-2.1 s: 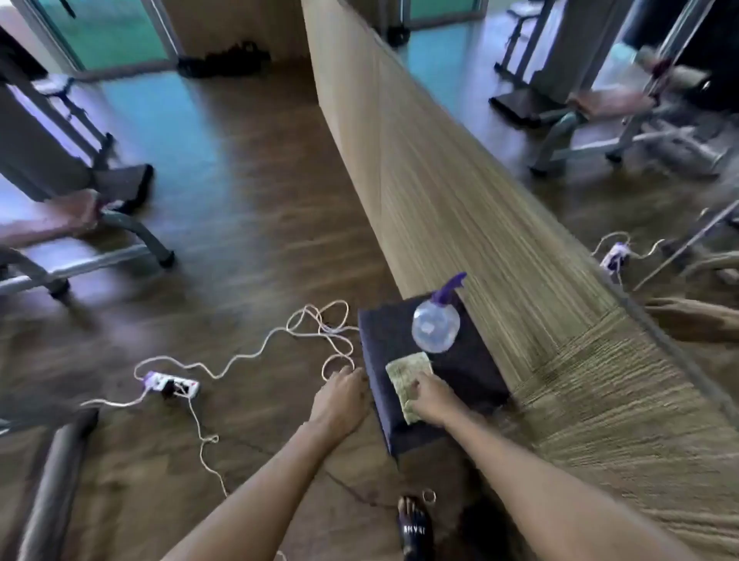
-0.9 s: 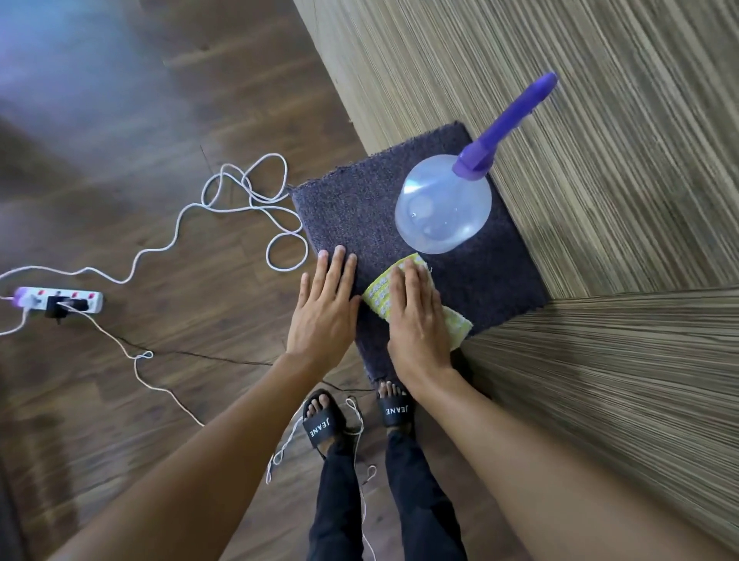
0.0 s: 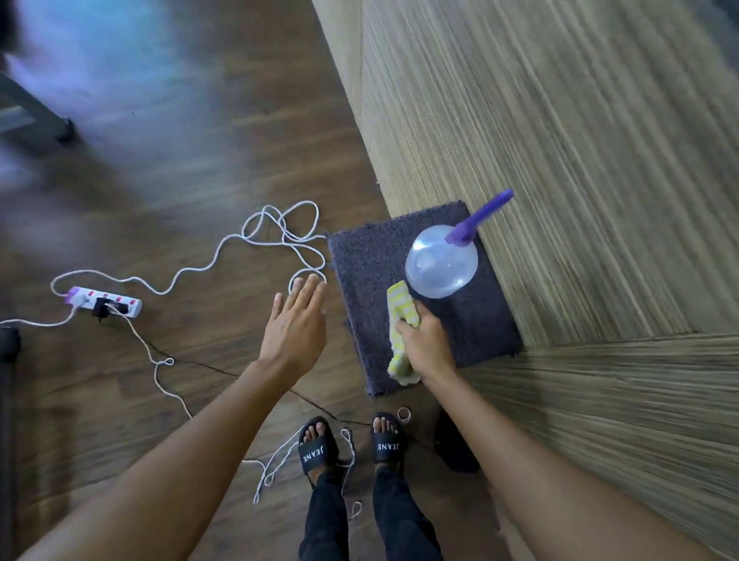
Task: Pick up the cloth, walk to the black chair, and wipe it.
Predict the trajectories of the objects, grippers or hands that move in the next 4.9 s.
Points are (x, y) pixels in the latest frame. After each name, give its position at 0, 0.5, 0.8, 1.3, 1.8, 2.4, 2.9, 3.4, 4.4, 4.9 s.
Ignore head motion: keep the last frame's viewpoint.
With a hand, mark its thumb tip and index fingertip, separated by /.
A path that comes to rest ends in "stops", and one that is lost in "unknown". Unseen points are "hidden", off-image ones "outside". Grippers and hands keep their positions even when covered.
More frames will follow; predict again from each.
yellow checkered cloth: (403, 332) (232, 297) (145, 287) (63, 159) outside outside outside outside outside outside
left hand: (314, 307)/(316, 278) (118, 286)/(118, 243) outside outside outside outside outside outside outside outside
right hand: (398, 321)/(391, 304) (216, 298)/(208, 291) (131, 293)/(117, 280) (70, 163)/(36, 147) outside outside outside outside outside outside

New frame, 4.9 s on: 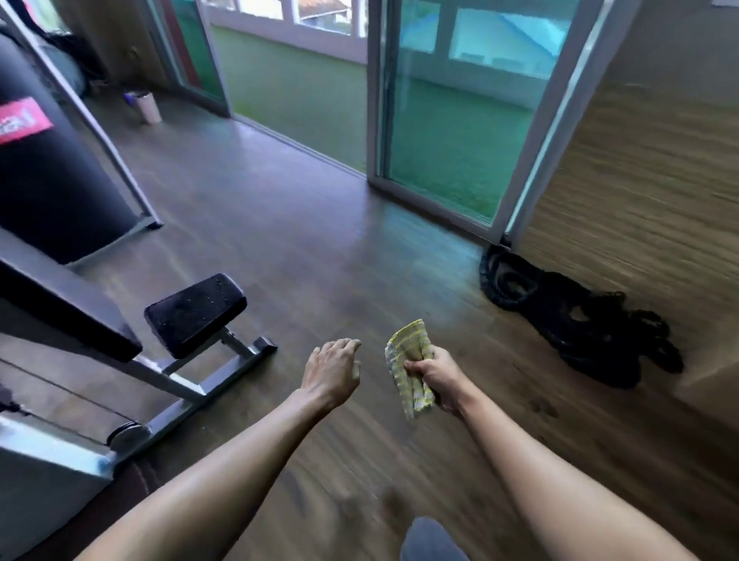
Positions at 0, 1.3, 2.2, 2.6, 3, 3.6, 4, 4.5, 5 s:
yellow checkered cloth: (411, 368) (220, 289) (211, 283) (224, 296) (205, 288) (214, 282) (199, 291) (185, 291) (188, 296)
left hand: (356, 360)/(360, 339) (189, 314)/(181, 307) (184, 317)/(170, 311) (183, 316)/(170, 311) (182, 315)/(170, 311) (182, 316)/(170, 311) (180, 316)/(169, 311) (174, 304)/(164, 301) (191, 287)/(172, 295)
right hand: (406, 373)/(400, 361) (227, 295)/(209, 290) (202, 293)/(198, 285) (217, 307)/(213, 297) (196, 299)/(192, 290) (204, 291)/(203, 279) (191, 301)/(187, 291) (190, 282)/(187, 277) (219, 278)/(219, 272)

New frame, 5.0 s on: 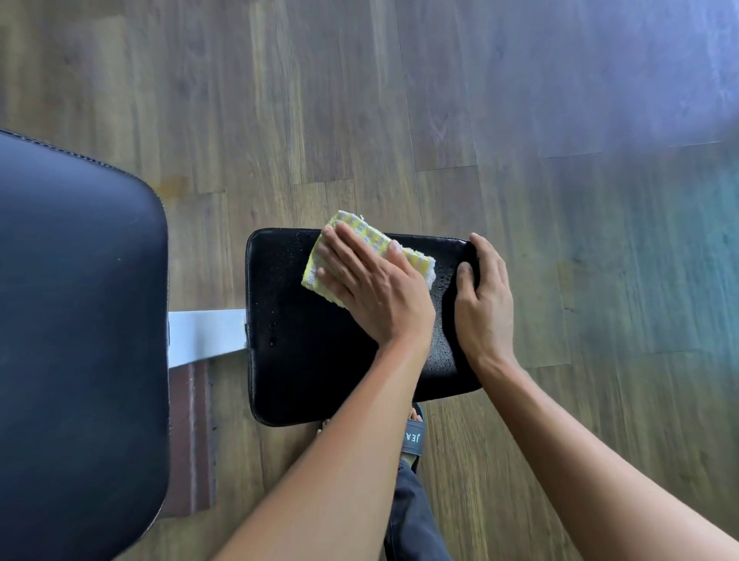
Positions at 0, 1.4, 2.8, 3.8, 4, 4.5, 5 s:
yellow checkered cloth: (367, 266) (288, 295) (338, 359) (392, 319) (426, 322) (444, 310) (453, 306)
left hand: (388, 245)/(334, 233) (316, 285)/(265, 261) (377, 353)/(335, 314) (282, 335)/(275, 297) (316, 327)/(309, 289) (324, 329)/(312, 288) (324, 328)/(313, 289)
right hand: (469, 265)/(476, 235) (459, 259)/(477, 231) (438, 321)/(440, 284) (352, 330)/(368, 283) (386, 327)/(403, 281) (393, 320)/(428, 268) (438, 334)/(440, 265)

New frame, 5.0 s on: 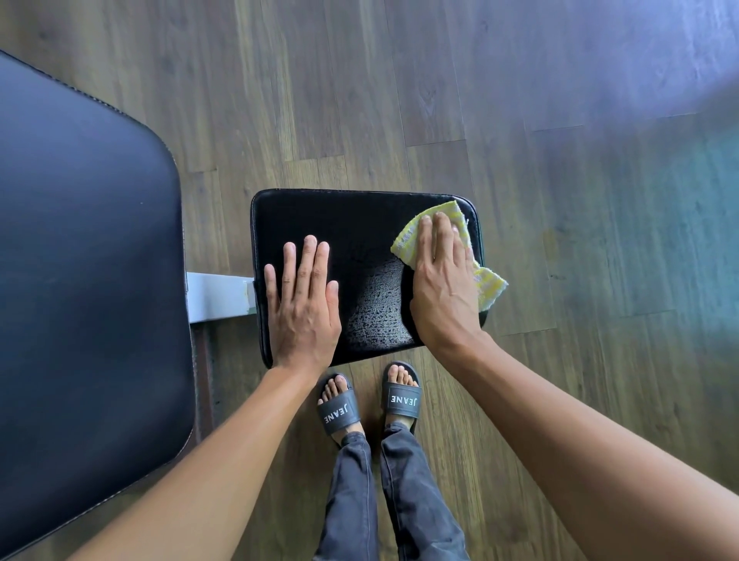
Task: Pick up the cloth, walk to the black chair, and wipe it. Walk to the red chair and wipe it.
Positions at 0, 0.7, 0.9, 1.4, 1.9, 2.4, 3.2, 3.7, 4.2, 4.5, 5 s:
yellow checkered cloth: (447, 257) (462, 269) (476, 281) hidden hidden hidden hidden hidden hidden hidden hidden
left hand: (327, 281)/(315, 245) (311, 269)/(319, 240) (289, 263)/(307, 225) unknown
right hand: (434, 284)/(434, 219) (473, 263)/(452, 229) (459, 262)/(437, 242) unknown

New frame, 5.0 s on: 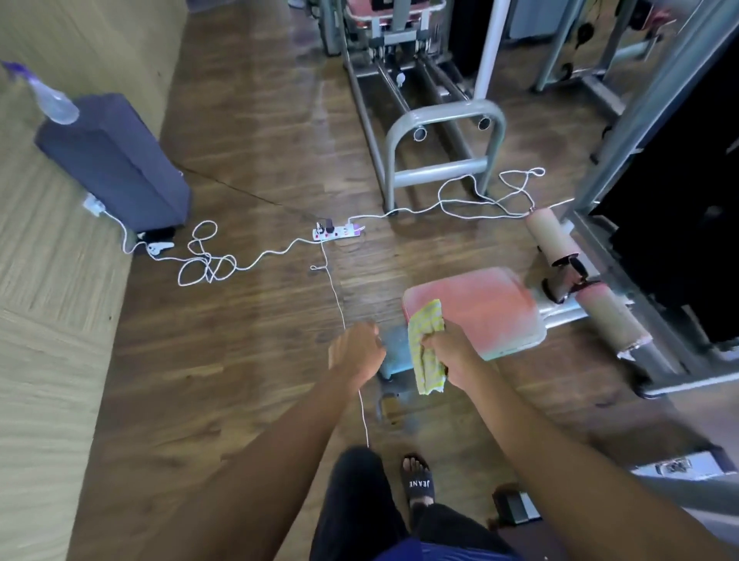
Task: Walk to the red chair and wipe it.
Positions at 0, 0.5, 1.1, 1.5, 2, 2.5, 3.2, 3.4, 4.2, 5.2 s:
yellow checkered cloth: (427, 347) (435, 281) (434, 327) (443, 350) (439, 348) (468, 343) (477, 325) (494, 338) (503, 337) (512, 305)
left hand: (371, 338)/(377, 338) (401, 255)/(410, 257) (422, 288)/(437, 290) (441, 310)/(454, 306) (448, 305)/(461, 300) (448, 306)/(462, 300) (448, 305)/(462, 300) (449, 305)/(462, 301) (478, 292)/(490, 283) (479, 290)/(490, 283)
right hand: (426, 344)/(416, 328) (439, 283)/(434, 269) (441, 319)/(449, 317) (431, 342)/(448, 335) (429, 333)/(447, 329) (462, 329)/(481, 330) (472, 314)/(490, 315) (492, 325)/(512, 328) (499, 324)/(518, 327) (504, 295)/(521, 292)

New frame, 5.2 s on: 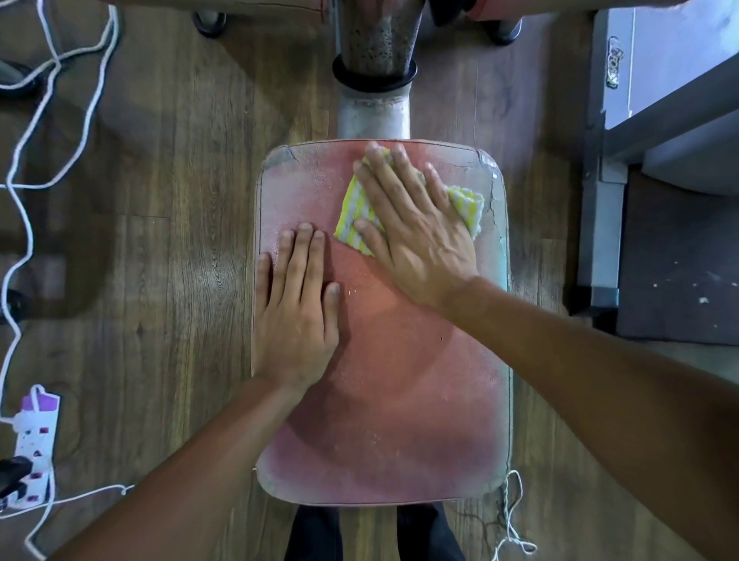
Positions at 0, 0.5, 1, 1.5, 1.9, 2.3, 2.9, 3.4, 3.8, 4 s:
yellow checkered cloth: (406, 211) (404, 318) (389, 431) (392, 463) (390, 449) (384, 439) (322, 452) (305, 361) (310, 292) (312, 265)
left hand: (326, 279)/(309, 233) (315, 278)/(307, 233) (319, 281)/(307, 234) (351, 406)/(330, 356) (410, 430)/(345, 415) (402, 413)/(347, 394) (354, 453)/(344, 395) (338, 354)/(323, 301) (345, 287)/(326, 235) (348, 259)/(327, 205)
right hand: (365, 217)/(369, 161) (364, 329)/(367, 277) (350, 436)/(352, 384) (436, 407)/(443, 358) (467, 367)/(468, 324) (462, 364)/(471, 319) (452, 361)/(462, 314) (417, 251)/(430, 204) (403, 217)/(429, 171) (403, 219)/(428, 170)

